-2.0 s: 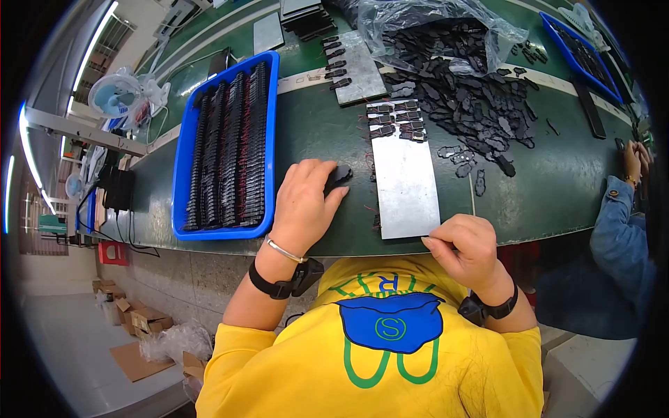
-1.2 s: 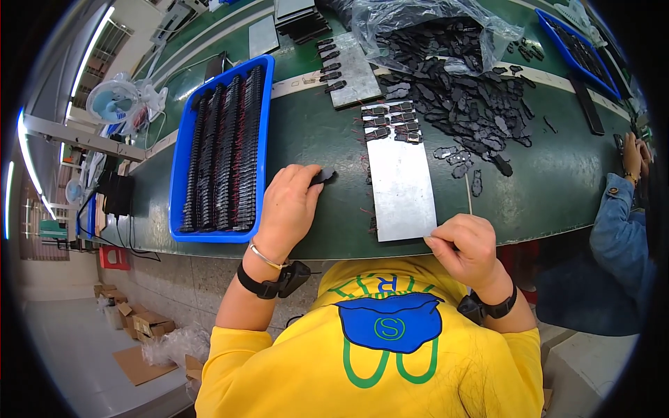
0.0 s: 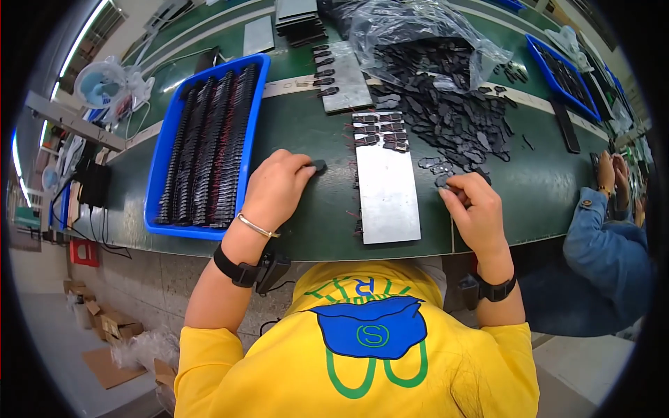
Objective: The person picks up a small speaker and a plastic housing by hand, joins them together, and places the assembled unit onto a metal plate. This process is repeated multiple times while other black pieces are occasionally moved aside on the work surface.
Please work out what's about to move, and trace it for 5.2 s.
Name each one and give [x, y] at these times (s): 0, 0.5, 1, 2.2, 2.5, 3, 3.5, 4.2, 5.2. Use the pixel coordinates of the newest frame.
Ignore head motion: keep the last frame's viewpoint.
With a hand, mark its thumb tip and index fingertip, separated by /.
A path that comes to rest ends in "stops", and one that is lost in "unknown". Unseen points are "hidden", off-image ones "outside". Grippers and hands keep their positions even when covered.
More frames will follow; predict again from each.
small black speaker with red wires: [366, 119] [366, 119] [370, 117] [362, 224] [375, 231] [381, 238] [374, 235] [378, 235] [370, 251]
left hand: [307, 172]/[303, 163] [304, 173]/[305, 158] [322, 227]/[325, 198] [350, 226]/[358, 216] [358, 231]/[364, 223] [364, 241]/[370, 234] [354, 240]/[358, 230] [364, 229]/[369, 227] [347, 241]/[350, 246]
right hand: [448, 191]/[453, 185] [446, 205]/[451, 198] [381, 124]/[379, 110] [371, 231]/[368, 218] [380, 241]/[379, 221] [384, 248]/[382, 230] [388, 249]/[383, 237] [393, 244]/[386, 233] [459, 197]/[464, 184]

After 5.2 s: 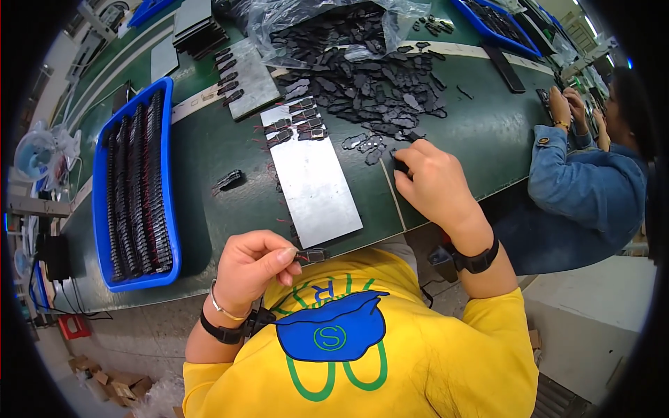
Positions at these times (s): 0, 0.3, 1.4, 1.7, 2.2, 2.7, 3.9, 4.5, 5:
small black speaker with red wires: [311, 255] [310, 261] [318, 239] [313, 248] [313, 247] [314, 245] [313, 262] [311, 264] [310, 270]
black plastic housing cover: [398, 161] [403, 158] [348, 240] [312, 248] [312, 246] [311, 243] [310, 261] [309, 263] [308, 269]
left hand: [285, 251]/[291, 255] [281, 255]/[287, 261] [291, 236]/[298, 241] [295, 239]/[306, 242] [294, 240]/[307, 243] [306, 254]/[304, 244] [305, 270]/[300, 262] [302, 272]/[296, 263] [304, 274]/[302, 260]
right hand: [399, 169]/[401, 154] [417, 160]/[410, 150] [359, 244]/[353, 228] [332, 252]/[323, 240] [330, 251]/[321, 237] [330, 248]/[320, 237] [325, 266]/[323, 254] [325, 271]/[320, 256] [325, 271]/[321, 262]

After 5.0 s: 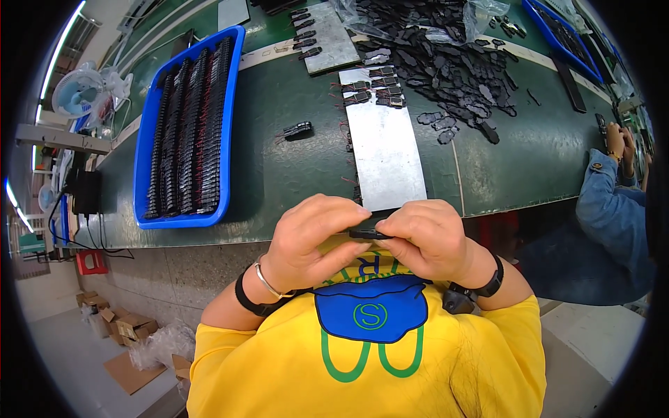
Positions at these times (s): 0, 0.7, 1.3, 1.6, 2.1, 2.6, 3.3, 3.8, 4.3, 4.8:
small black speaker with red wires: [369, 235] [366, 224] [371, 229] [369, 216] [373, 235] [375, 228] [301, 147] [301, 139] stops
black plastic housing cover: [369, 233] [366, 222] [371, 228] [369, 215] [373, 233] [375, 226] [301, 145] [301, 138] stops
small black speaker with red wires: [358, 98] [358, 98] [358, 98] [358, 98] [358, 98] [358, 98] [358, 98] [358, 98] [360, 100] [359, 184]
left hand: [361, 239]/[364, 222] [353, 235]/[356, 221] [359, 235]/[364, 226] [358, 227]/[361, 216] [366, 249]/[368, 236] [360, 238]/[361, 224] [295, 156]/[295, 147] [291, 155]/[289, 141] [350, 242]/[350, 230] [340, 188]/[343, 174]
right hand: [382, 240]/[383, 229] [371, 238]/[372, 219] [371, 239]/[379, 224] [370, 240]/[380, 219] [369, 246]/[386, 236] [367, 241]/[385, 230] [430, 201]/[444, 200] [422, 178]/[432, 173] [370, 107]/[365, 96] [372, 194]/[365, 174]

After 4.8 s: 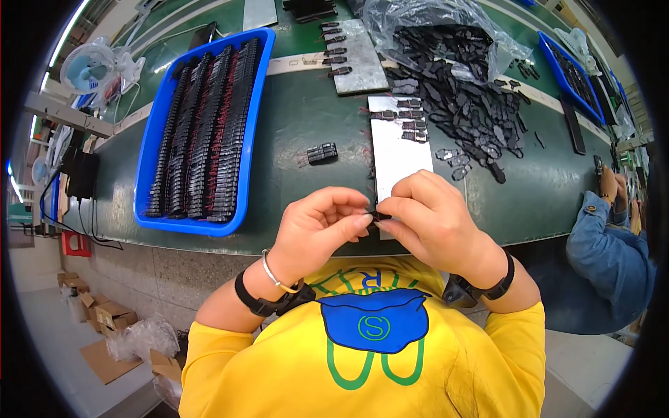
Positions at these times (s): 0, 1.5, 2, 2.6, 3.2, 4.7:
small black speaker with red wires: [380, 215] [389, 228] stops
black plastic housing cover: [461, 171] [461, 171] [461, 171] [461, 171] [460, 175] [483, 190]
left hand: [360, 215]/[363, 202] [367, 227]/[374, 220] [364, 221]/[369, 223] [358, 220]/[364, 223] [354, 222]/[361, 224] [361, 220]/[366, 223]
right hand: [389, 224]/[387, 206] [398, 241]/[397, 231] [400, 246]/[396, 231] [439, 221]/[450, 204] [459, 181]/[462, 169] [480, 204]/[486, 189]

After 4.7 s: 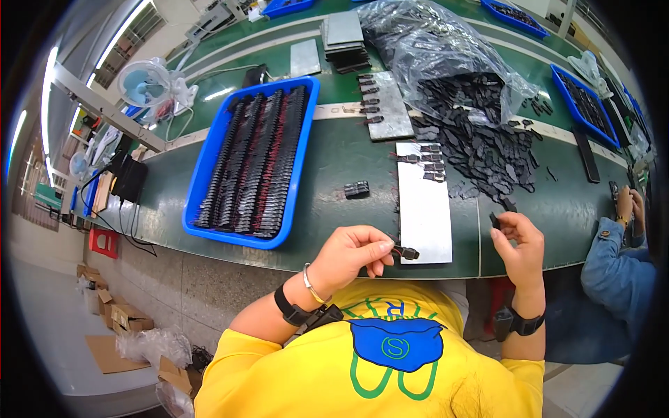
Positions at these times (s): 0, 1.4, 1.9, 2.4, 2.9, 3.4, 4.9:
small black speaker with red wires: [406, 253] [408, 256] [406, 258] [405, 265] [404, 269] [402, 277] [397, 271]
black plastic housing cover: [495, 220] [411, 253] [407, 253] [408, 259] [406, 264] [404, 272] [400, 267]
left hand: [387, 244]/[391, 248] [392, 248]/[400, 252] [396, 263]/[399, 257] [390, 269]/[392, 260] [394, 274]/[396, 262] [392, 283]/[398, 269] [393, 275]/[396, 263]
right hand: [494, 234]/[498, 221] [422, 266]/[422, 250] [419, 268]/[418, 253] [410, 279]/[415, 257] [411, 280]/[415, 265] [406, 284]/[412, 270] [409, 277]/[416, 267]

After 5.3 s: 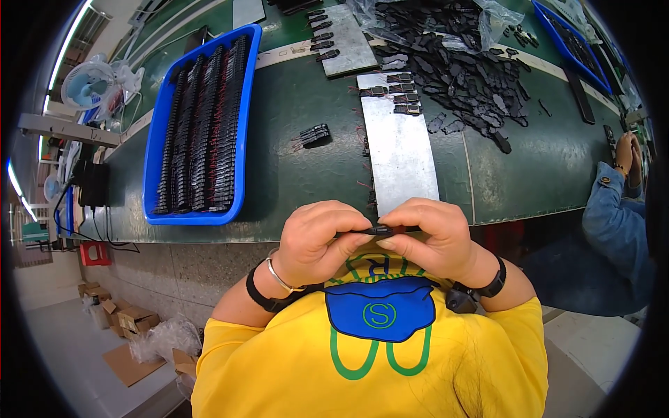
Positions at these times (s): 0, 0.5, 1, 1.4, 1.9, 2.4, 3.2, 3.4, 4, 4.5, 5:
small black speaker with red wires: [377, 231] [381, 237] [379, 234] [380, 231] [381, 228] [380, 221] [360, 198] [327, 156] [318, 146] stops
black plastic housing cover: [377, 229] [381, 235] [379, 232] [380, 229] [381, 226] [380, 220] [360, 197] [327, 155] [318, 144] stops
small black speaker with red wires: [408, 110] [408, 110] [408, 110] [408, 110] [408, 110] [408, 110] [408, 110] [408, 110] [408, 110] [409, 112] [391, 194]
left hand: [370, 239]/[365, 226] [373, 246]/[375, 231] [365, 242]/[367, 225] [359, 242]/[361, 220] [361, 243]/[368, 225] [370, 234]/[375, 223] [353, 208]/[354, 195] [318, 165]/[318, 158] [309, 156]/[309, 142] [346, 237]/[351, 217] [370, 194]/[376, 187]
right hand: [383, 247]/[386, 226] [388, 245]/[393, 230] [385, 246]/[394, 231] [390, 240]/[396, 226] [386, 236]/[393, 226] [381, 222]/[390, 226] [390, 214]/[393, 201] [436, 189]/[438, 181] [439, 163]/[444, 157] [417, 122]/[420, 108] [401, 204]/[404, 187]

